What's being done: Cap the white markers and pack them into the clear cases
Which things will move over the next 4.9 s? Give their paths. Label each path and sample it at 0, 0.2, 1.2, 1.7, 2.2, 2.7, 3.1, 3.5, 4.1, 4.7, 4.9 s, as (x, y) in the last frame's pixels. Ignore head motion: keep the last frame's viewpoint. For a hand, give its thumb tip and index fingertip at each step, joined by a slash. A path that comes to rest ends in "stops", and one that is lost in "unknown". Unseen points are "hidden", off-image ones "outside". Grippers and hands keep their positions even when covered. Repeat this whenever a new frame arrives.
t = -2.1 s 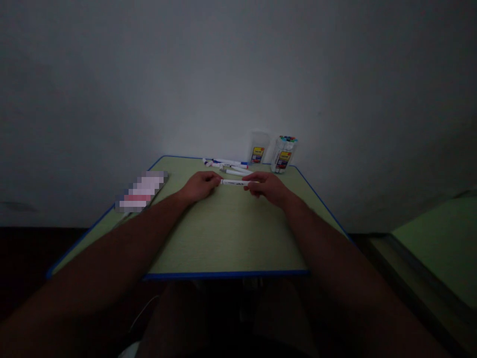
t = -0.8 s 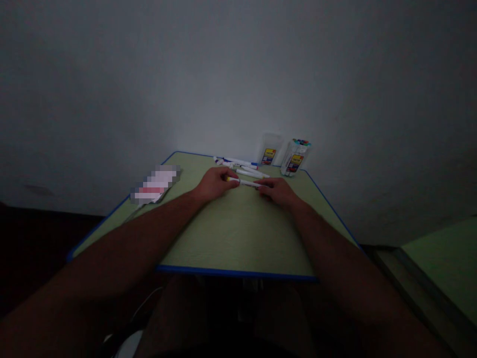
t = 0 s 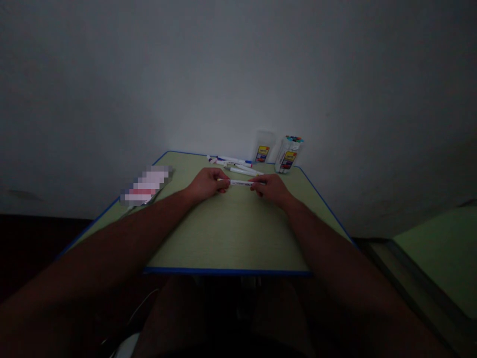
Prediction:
white marker: (240, 183) (240, 181) (241, 182) (242, 182) (241, 184) (241, 183) (241, 183) (241, 183) (242, 176) (245, 180) (257, 180)
left hand: (231, 183)/(227, 184) (230, 183)/(227, 184) (235, 181)/(232, 182) (233, 181)/(231, 178) (234, 181)/(232, 179) (234, 181)/(235, 177) (234, 179)/(235, 176) (235, 179)/(234, 178) (228, 170)/(225, 168) (234, 179)/(233, 169) (231, 184)/(230, 175)
right hand: (252, 186)/(247, 185) (251, 186)/(247, 185) (245, 190)/(244, 185) (246, 188)/(246, 185) (245, 190)/(242, 186) (246, 189)/(243, 188) (246, 189)/(243, 188) (245, 192)/(242, 188) (257, 169)/(254, 175) (248, 187)/(247, 183) (252, 181)/(254, 178)

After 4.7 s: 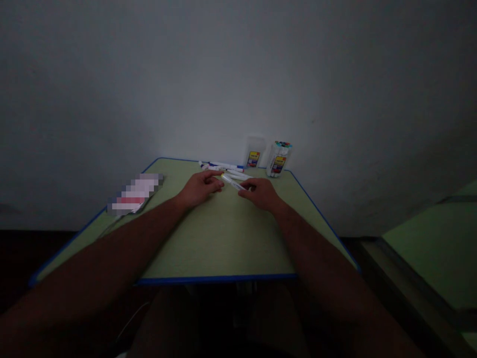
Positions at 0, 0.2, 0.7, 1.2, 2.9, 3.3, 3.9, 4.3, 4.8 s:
white marker: (236, 185) (248, 185) (254, 180) (258, 183) hidden (297, 135) (288, 148) (285, 150) hidden
left hand: (225, 185)/(224, 175) (222, 190)/(222, 181) (221, 195)/(221, 188) stops
right hand: (239, 192)/(238, 188) (243, 186)/(245, 183) (251, 181)/(261, 161) (262, 175)/(267, 164) unknown

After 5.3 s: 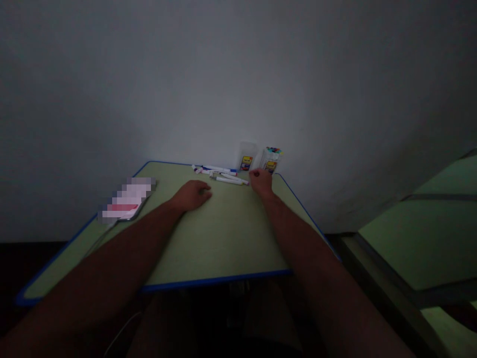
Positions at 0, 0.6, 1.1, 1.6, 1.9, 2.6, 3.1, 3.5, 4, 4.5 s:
white marker: (230, 181) (228, 180) (233, 186) (239, 189) (244, 189) stops
left hand: (211, 194)/(210, 189) (207, 191)/(206, 187) (207, 191)/(206, 187) (207, 191)/(206, 188) (206, 191)/(205, 187) (206, 184)/(207, 174) (208, 183)/(212, 174) (208, 183)/(206, 180) (211, 176)/(211, 174) (212, 176)/(211, 173)
right hand: (252, 173)/(250, 173) (233, 185)/(227, 179) (235, 189)/(233, 187) (240, 190)/(236, 184) (244, 189)/(239, 186) (240, 192)/(242, 187) (240, 193)/(243, 188) (242, 192)/(243, 187) (240, 191)/(237, 186) (239, 191)/(237, 187)

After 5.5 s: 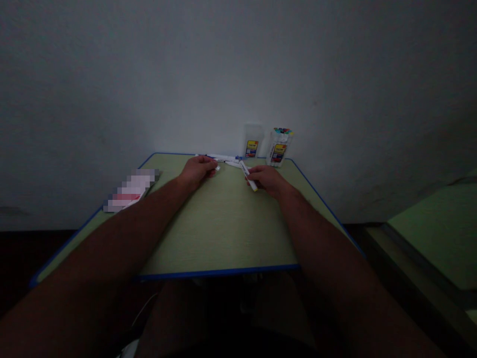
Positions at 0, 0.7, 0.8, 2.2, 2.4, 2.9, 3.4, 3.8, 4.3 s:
left hand: (218, 164)/(215, 164) (224, 171)/(218, 171) (224, 171)/(218, 171) (216, 166)/(214, 162) (218, 167)/(216, 163) (222, 171)/(219, 166) (223, 172)/(220, 167) (224, 173)/(221, 168) (226, 173)/(224, 172)

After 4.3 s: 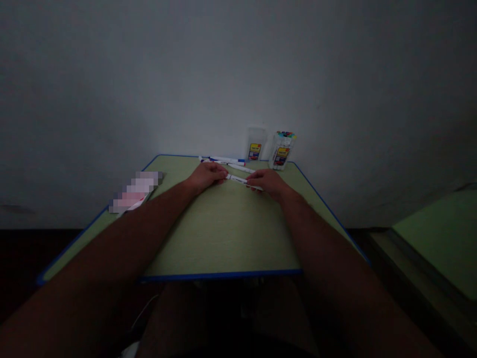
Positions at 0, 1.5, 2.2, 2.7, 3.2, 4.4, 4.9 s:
white marker: (244, 181) (243, 171) stops
left hand: (229, 176)/(226, 175) (227, 173)/(224, 175) (227, 173)/(224, 175) (227, 174)/(224, 176) (228, 174)/(224, 176) (226, 169)/(222, 176) (224, 165)/(223, 177)
right hand: (246, 182)/(245, 182) (256, 169)/(258, 167) (257, 170)/(258, 167) (259, 169)/(261, 167) (259, 168)/(261, 166) (259, 165)/(261, 169) (260, 163)/(262, 172)

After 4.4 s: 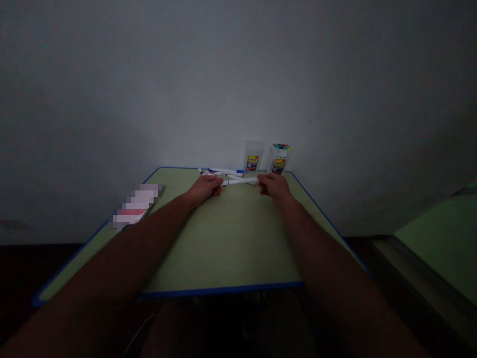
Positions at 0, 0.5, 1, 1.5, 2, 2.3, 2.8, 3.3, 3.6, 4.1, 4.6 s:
white marker: (241, 181) (241, 181) (240, 181) (240, 183) (239, 183) (239, 183) (238, 185) (238, 185) (236, 185) (231, 188) (236, 185)
small white marker cap: (224, 183) (224, 182) (223, 181) (225, 184) (223, 184) (223, 183) (223, 186) (222, 186) (219, 185) (212, 189) (215, 190)
left hand: (225, 181)/(222, 187) (223, 176)/(223, 188) (222, 172)/(219, 190) (226, 182)/(221, 187) (225, 188)/(224, 183) (225, 186)/(224, 181) (224, 188)/(223, 185) (225, 189)/(222, 186) (220, 188)/(217, 184) (215, 195)/(213, 186) (216, 193)/(215, 190)
right hand: (257, 176)/(259, 180) (258, 174)/(260, 182) (257, 173)/(258, 185) (257, 181)/(258, 182) (255, 182)/(256, 182) (255, 184)/(256, 182) (253, 185)/(255, 183) (252, 185)/(254, 184) (250, 185)/(251, 183) (246, 189)/(245, 185) (250, 181)/(249, 178)

